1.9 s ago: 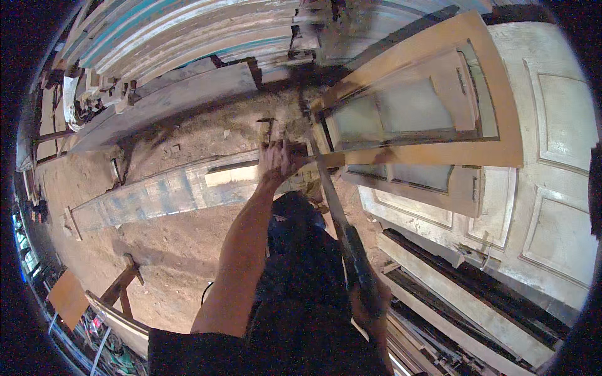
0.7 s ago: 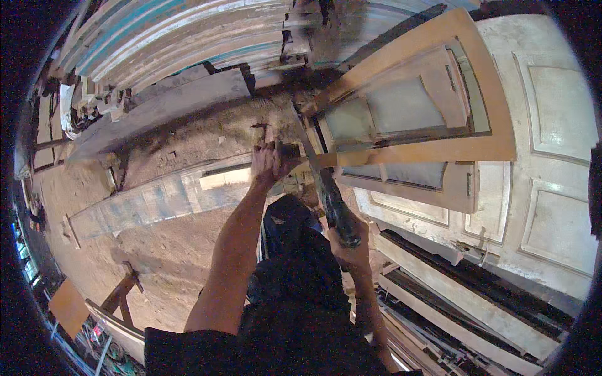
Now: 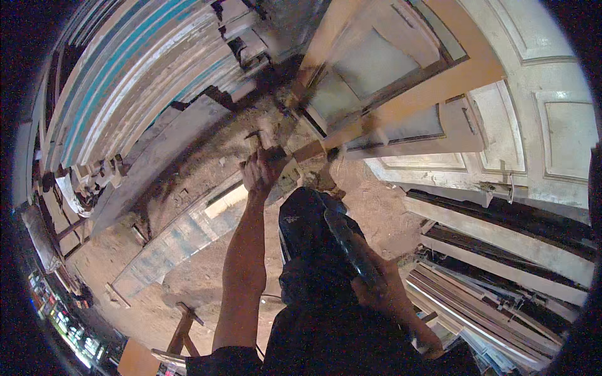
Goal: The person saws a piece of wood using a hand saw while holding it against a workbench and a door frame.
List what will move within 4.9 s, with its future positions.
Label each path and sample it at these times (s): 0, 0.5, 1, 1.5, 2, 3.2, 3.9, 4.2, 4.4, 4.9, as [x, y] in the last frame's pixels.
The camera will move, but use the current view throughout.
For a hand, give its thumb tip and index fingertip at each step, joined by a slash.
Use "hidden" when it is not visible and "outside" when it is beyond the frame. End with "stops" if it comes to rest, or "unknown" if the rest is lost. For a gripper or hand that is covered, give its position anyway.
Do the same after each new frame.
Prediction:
hand saw with dark handle: [337, 226] [328, 211] [326, 199] [309, 172] [298, 161] [293, 163] [300, 161] [293, 165] [302, 161] [302, 163]
left hand: [275, 163]/[266, 160] [267, 162]/[260, 151] [268, 161]/[261, 152] [276, 154]/[265, 143] [270, 152]/[260, 141] [253, 144]/[249, 144] [287, 159]/[263, 141] [281, 163]/[262, 141] [290, 163]/[272, 140] [287, 170]/[278, 147]
right hand: [353, 278]/[354, 236] [346, 286]/[356, 234] [339, 266]/[346, 215] [314, 205]/[316, 181] [311, 192]/[310, 178] [310, 193]/[314, 183] [311, 191]/[315, 184] [306, 196]/[309, 182] [316, 192]/[318, 177] [320, 210]/[317, 184]

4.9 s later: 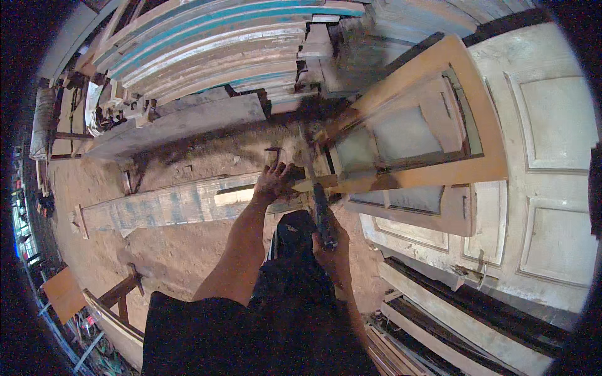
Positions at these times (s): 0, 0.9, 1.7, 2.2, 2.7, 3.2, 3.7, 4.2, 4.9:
hand saw with dark handle: [317, 188] [321, 211] [318, 195] [320, 194] [327, 220] [325, 209] [324, 205] [320, 194] [328, 218]
left hand: [294, 192]/[295, 168] [293, 197]/[287, 167] [287, 209]/[290, 168] [292, 202]/[293, 169] stops
right hand: [316, 232]/[322, 211] [326, 263]/[332, 238] [324, 251]/[330, 225] [324, 248]/[331, 223] [328, 265]/[339, 240] [319, 268]/[334, 237] [332, 264]/[340, 236] [326, 247]/[330, 222] [328, 256]/[335, 229]

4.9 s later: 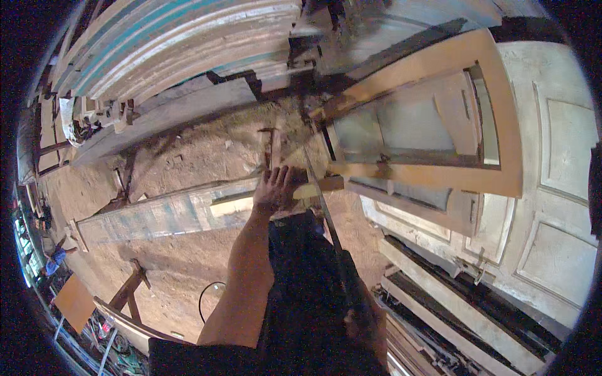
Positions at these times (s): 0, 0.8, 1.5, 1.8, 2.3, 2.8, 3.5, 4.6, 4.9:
hand saw with dark handle: [336, 240] [318, 203] [340, 249] [325, 225] [328, 237] [324, 238] [331, 215] [329, 216] [328, 229]
left hand: [295, 205]/[290, 172] [288, 202]/[282, 171] [291, 206]/[289, 173] [287, 201]/[286, 174] [284, 201]/[281, 170] [278, 197]/[273, 166] [281, 194]/[282, 168] [278, 191]/[278, 165] [276, 196]/[274, 163]
right hand: [338, 280]/[344, 251] [321, 266]/[332, 232] [337, 306]/[350, 271] [324, 290]/[338, 254] [314, 300]/[341, 255] [308, 310]/[338, 266] [310, 263]/[337, 227] [307, 262]/[338, 224] [311, 283]/[338, 242]

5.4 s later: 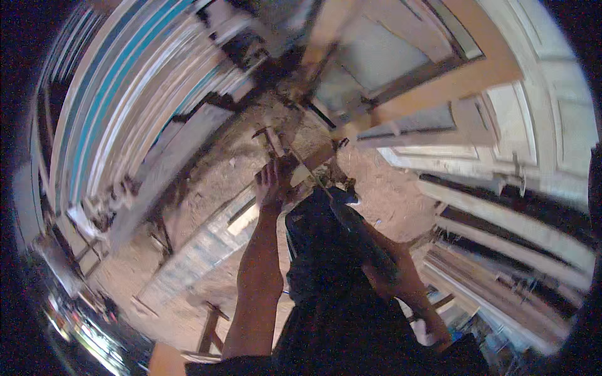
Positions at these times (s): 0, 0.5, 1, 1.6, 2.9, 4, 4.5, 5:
hand saw with dark handle: [334, 202] [330, 208] [333, 213] [321, 183] [341, 210] [329, 195] [331, 193] [331, 202]
left hand: [297, 187]/[278, 159] [302, 183]/[282, 159] [299, 185]/[277, 160] [301, 182]/[283, 159] [293, 182]/[274, 154] [299, 170]/[279, 145] [297, 173]/[275, 148] [297, 168]/[277, 146]
right hand: [368, 264]/[364, 220] [352, 259]/[349, 226] [358, 259]/[355, 235] [351, 240]/[347, 209] [370, 273]/[369, 232] [344, 223]/[346, 194] [359, 237]/[360, 210] [356, 245]/[359, 214]

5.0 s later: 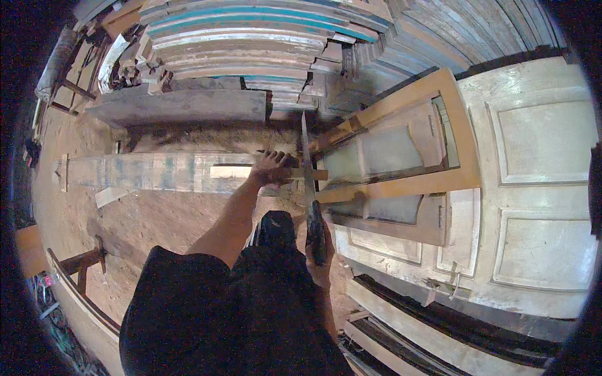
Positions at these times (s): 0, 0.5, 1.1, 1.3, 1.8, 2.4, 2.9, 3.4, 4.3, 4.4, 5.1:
hand saw with dark handle: [311, 196] [309, 191] [311, 178] [315, 176] [321, 202] [321, 199] [315, 176] [314, 173] [317, 214] [318, 213] [315, 194]
left hand: [284, 180]/[286, 153] [284, 180]/[286, 156] [285, 182]/[287, 157] [286, 186]/[285, 159] [282, 194]/[284, 161] [282, 192]/[286, 162] [278, 195]/[281, 164] [283, 193]/[282, 163] [275, 195]/[282, 167] [276, 193]/[283, 164] [278, 190]/[285, 164]
right hand: [306, 241]/[323, 220] [305, 239]/[319, 221] [311, 220]/[317, 203] [316, 216]/[321, 198] [328, 258]/[336, 235] [324, 248]/[330, 223] [314, 221]/[320, 199] [312, 216]/[319, 197] [313, 256]/[326, 229] [312, 254]/[326, 227] [312, 239]/[326, 213]

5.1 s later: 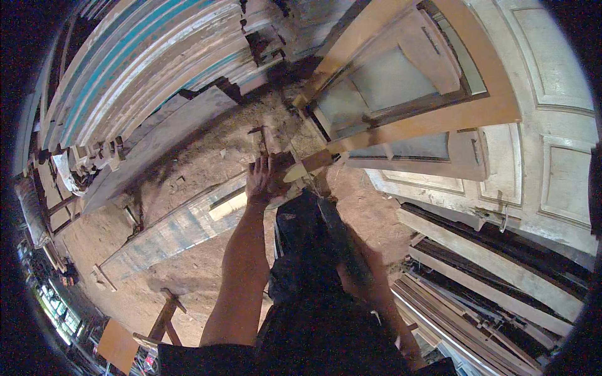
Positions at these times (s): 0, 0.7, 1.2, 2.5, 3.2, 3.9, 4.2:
hand saw with dark handle: [325, 205] [313, 180] [316, 187] [317, 188] [312, 195] [324, 200] [323, 199]
left hand: [287, 184]/[280, 155] [288, 186]/[277, 157] [288, 183]/[280, 155] [294, 185]/[277, 154] [300, 191]/[279, 160] [287, 175]/[280, 148] [284, 174]/[277, 148]
right hand: [341, 261]/[345, 221] [334, 243]/[331, 212] [332, 245]/[332, 211] [331, 236]/[332, 208] [332, 241]/[335, 214] [329, 232]/[331, 204] [328, 233]/[329, 205]

